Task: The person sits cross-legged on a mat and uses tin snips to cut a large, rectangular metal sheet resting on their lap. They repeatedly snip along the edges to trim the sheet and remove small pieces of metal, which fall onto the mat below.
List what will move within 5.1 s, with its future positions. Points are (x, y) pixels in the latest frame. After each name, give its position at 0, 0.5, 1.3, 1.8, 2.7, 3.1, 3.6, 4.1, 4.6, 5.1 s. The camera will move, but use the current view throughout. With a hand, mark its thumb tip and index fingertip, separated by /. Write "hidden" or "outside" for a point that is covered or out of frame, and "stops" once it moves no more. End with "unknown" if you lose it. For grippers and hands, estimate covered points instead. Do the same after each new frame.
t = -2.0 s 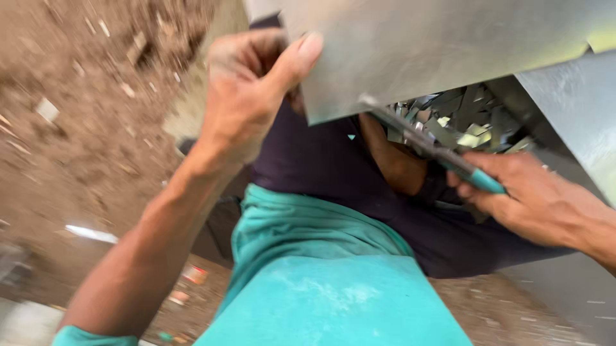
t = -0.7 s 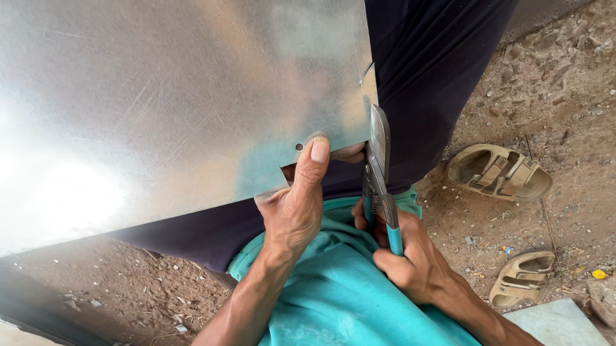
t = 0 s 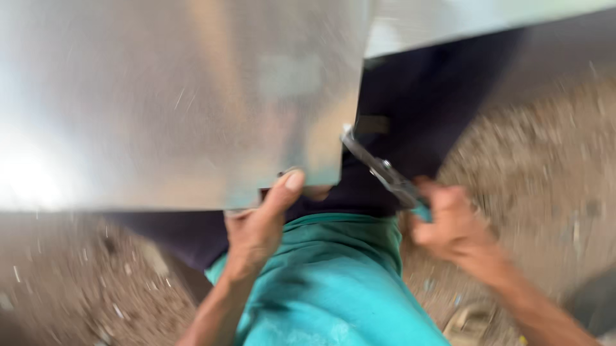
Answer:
tin snips with teal handles: (387, 175) (369, 161) (383, 205) hidden hidden (377, 231) stops
smooth shiny notched metal sheet: (183, 106) (222, 120) (97, 60) outside hidden hidden hidden hidden hidden hidden
large metal sheet with white stains: (462, 19) (462, 19) (462, 19) (462, 19) (462, 19) outside outside hidden outside outside
small dark metal marking gauge: (372, 125) (372, 125) (372, 125) (372, 125) (372, 125) (372, 125) (372, 125) (372, 125) (372, 125) (455, 163)
left hand: (300, 178)/(304, 172) (231, 199)/(237, 170) (71, 201)/(117, 183) (168, 211)/(186, 209) unknown
right hand: (414, 213)/(415, 203) (406, 209)/(387, 193) (414, 244)/(438, 234) (337, 299)/(308, 229) (421, 182)/(421, 160) outside/(613, 76) (483, 228)/(527, 146) (410, 141)/(435, 104) outside (393, 161)/(397, 153)

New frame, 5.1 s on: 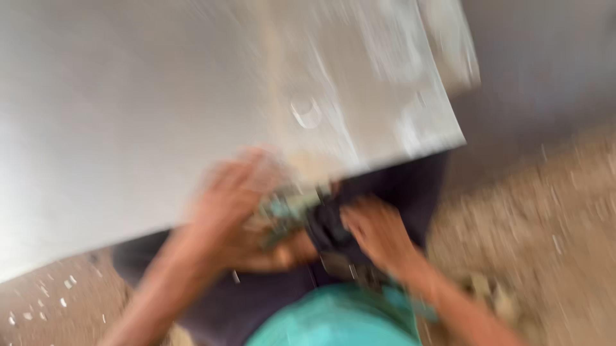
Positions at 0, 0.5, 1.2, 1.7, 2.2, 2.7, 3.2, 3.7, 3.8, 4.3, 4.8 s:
tin snips with teal handles: (371, 279) (371, 279) (371, 279) (371, 279) (371, 279) (371, 279) (372, 286) (314, 291) (301, 296) (307, 278) (359, 240)
large metal sheet with white stains: (212, 106) (201, 123) (265, 154) (264, 176) (264, 176) (274, 179) (245, 210) (202, 261) (197, 270) (210, 259) (237, 203)
small dark metal marking gauge: (409, 225) (464, 215) (437, 200) (418, 191) (409, 218) (385, 217) (370, 217) stops
left hand: (273, 229)/(288, 172) (304, 268)/(339, 187) (311, 241)/(349, 168) (309, 210)/(346, 173) (310, 209)/(345, 173) (365, 240)/(378, 212) (307, 236)/(310, 228) (233, 321)/(225, 301) (231, 323)/(231, 301) (224, 312)/(202, 296) (309, 204)/(315, 198)
right hand: (347, 222)/(349, 216) (455, 221)/(464, 205) (358, 203)/(362, 194) (412, 188)/(414, 177) (372, 196)/(375, 193) (403, 223)/(410, 212) (397, 307)/(396, 294) (363, 327)/(344, 306) (352, 332)/(335, 315) (355, 301)/(354, 297) (380, 299)/(360, 274)

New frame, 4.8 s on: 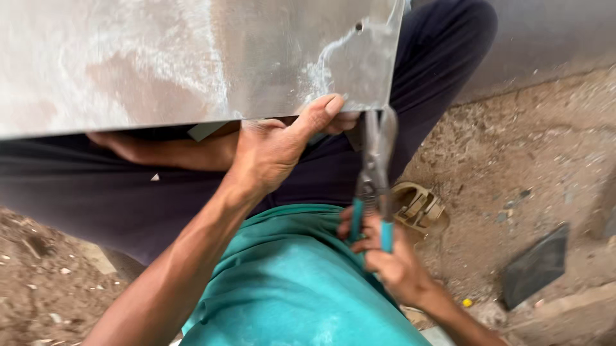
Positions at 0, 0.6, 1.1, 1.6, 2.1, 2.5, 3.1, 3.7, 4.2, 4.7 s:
tin snips with teal handles: (373, 183) (381, 158) (374, 154) (385, 129) (425, 110) (400, 172) (457, 146) (481, 138) (428, 171) (263, 219)
large metal sheet with white stains: (202, 58) (233, 70) (215, 74) (200, 74) (153, 32) outside outside outside (238, 49) (101, 109)
left hand: (333, 110)/(337, 102) (348, 122)/(347, 108) (349, 140)/(348, 128) (358, 147)/(361, 140) (374, 152)/(362, 117) (399, 118)/(408, 57) (422, 66)/(415, 56) (459, 90)/(448, 80) (421, 108)/(406, 113) (171, 206)/(162, 183)
right hand: (369, 256)/(345, 216) (361, 229)/(351, 215) (357, 220)/(346, 202) (370, 202)/(360, 195) (435, 176)/(439, 172) (379, 215)/(376, 209) (389, 207)/(372, 170) (405, 202)/(395, 184) (407, 229)/(399, 228) (368, 240)/(334, 200)

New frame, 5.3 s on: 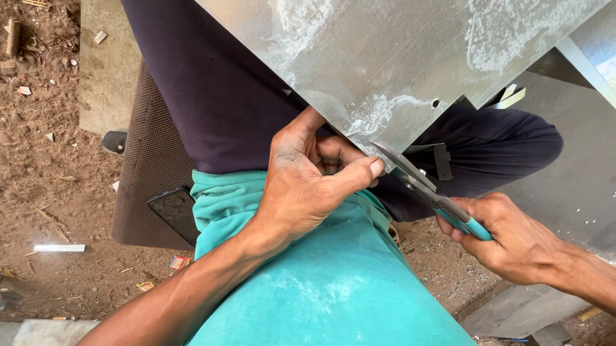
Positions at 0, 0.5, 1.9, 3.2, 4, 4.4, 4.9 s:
tin snips with teal handles: (428, 192) (420, 198) (491, 153) (479, 141) (463, 120) (494, 121) (529, 180)
large metal sheet with white stains: (390, 62) (390, 60) outside outside outside outside outside
thin metal offcut strip: (373, 157) (363, 177) hidden hidden hidden hidden hidden
left hand: (376, 162)/(366, 123) (372, 183)/(368, 156) (555, 78)/(543, 67) (469, 43)/(473, 39) (489, 53)/(490, 38) (514, 25)/(505, 26) (541, 102)/(538, 100)
right hand: (459, 238)/(457, 233) (454, 248)/(441, 223) (464, 216)/(451, 191) (486, 211)/(462, 185) (419, 196)/(409, 168) (487, 193)/(507, 184) (477, 233)/(467, 219)

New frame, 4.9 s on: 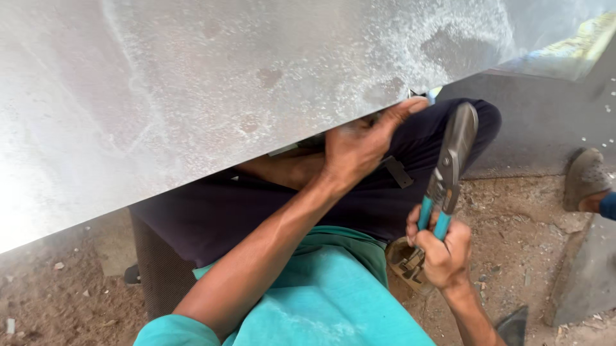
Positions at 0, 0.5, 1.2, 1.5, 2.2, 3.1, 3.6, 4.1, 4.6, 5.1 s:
tin snips with teal handles: (448, 173) (464, 227) (212, 303) (206, 275) (232, 232) (293, 240) (367, 248) (355, 296) stops
large metal sheet with white stains: (221, 82) (217, 97) (104, 191) (109, 199) (110, 194) (154, 198) (131, 201) (130, 201) (122, 176) (143, 153)
small dark metal marking gauge: (398, 173) (398, 173) (398, 173) (398, 173) (398, 173) (398, 173) (398, 173) (398, 173) (398, 173) (421, 154)
left hand: (405, 114)/(410, 111) outside/(47, 178) (166, 222)/(179, 208) (181, 222)/(201, 202) (184, 216)/(203, 199) (307, 177)/(318, 160) (298, 140)/(320, 143) (301, 146)/(296, 124) (117, 284)/(171, 226) (199, 258)/(189, 242)
right hand: (422, 233)/(411, 222) (418, 227)/(409, 218) (351, 276)/(330, 253) (360, 265)/(341, 243) (384, 230)/(375, 218) (344, 265)/(338, 254) (412, 266)/(411, 274) (395, 202)/(393, 193) (418, 163)/(430, 152) (413, 169)/(420, 149)

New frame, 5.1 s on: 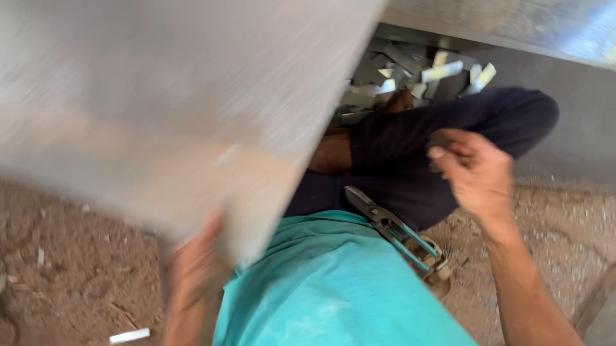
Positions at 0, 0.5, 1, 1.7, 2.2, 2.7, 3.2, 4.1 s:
tin snips with teal handles: (390, 226) (390, 226) (390, 226) (390, 226) (390, 226) (396, 215) (445, 241) (459, 139)
large metal sheet with white stains: (173, 106) (225, 57) (210, 67) (221, 66) (204, 70) (247, 60) (294, 56) (311, 64)
small dark metal marking gauge: (440, 146) (418, 56) (412, 46) (403, 27) hidden hidden hidden hidden
left hand: (216, 213)/(207, 199) (345, 129)/(343, 125) (343, 128)/(337, 129) (310, 134)/(312, 140) (306, 122)/(309, 119) (282, 124)/(283, 108) (427, 94)/(424, 93) (436, 99)/(430, 94)
right hand: (434, 148)/(443, 129) (429, 64)/(426, 56) (422, 77)/(404, 73) (413, 36)/(412, 9) (371, 116)/(362, 113) (421, 252)/(442, 245) (419, 253)/(412, 243) (438, 214)/(427, 211)

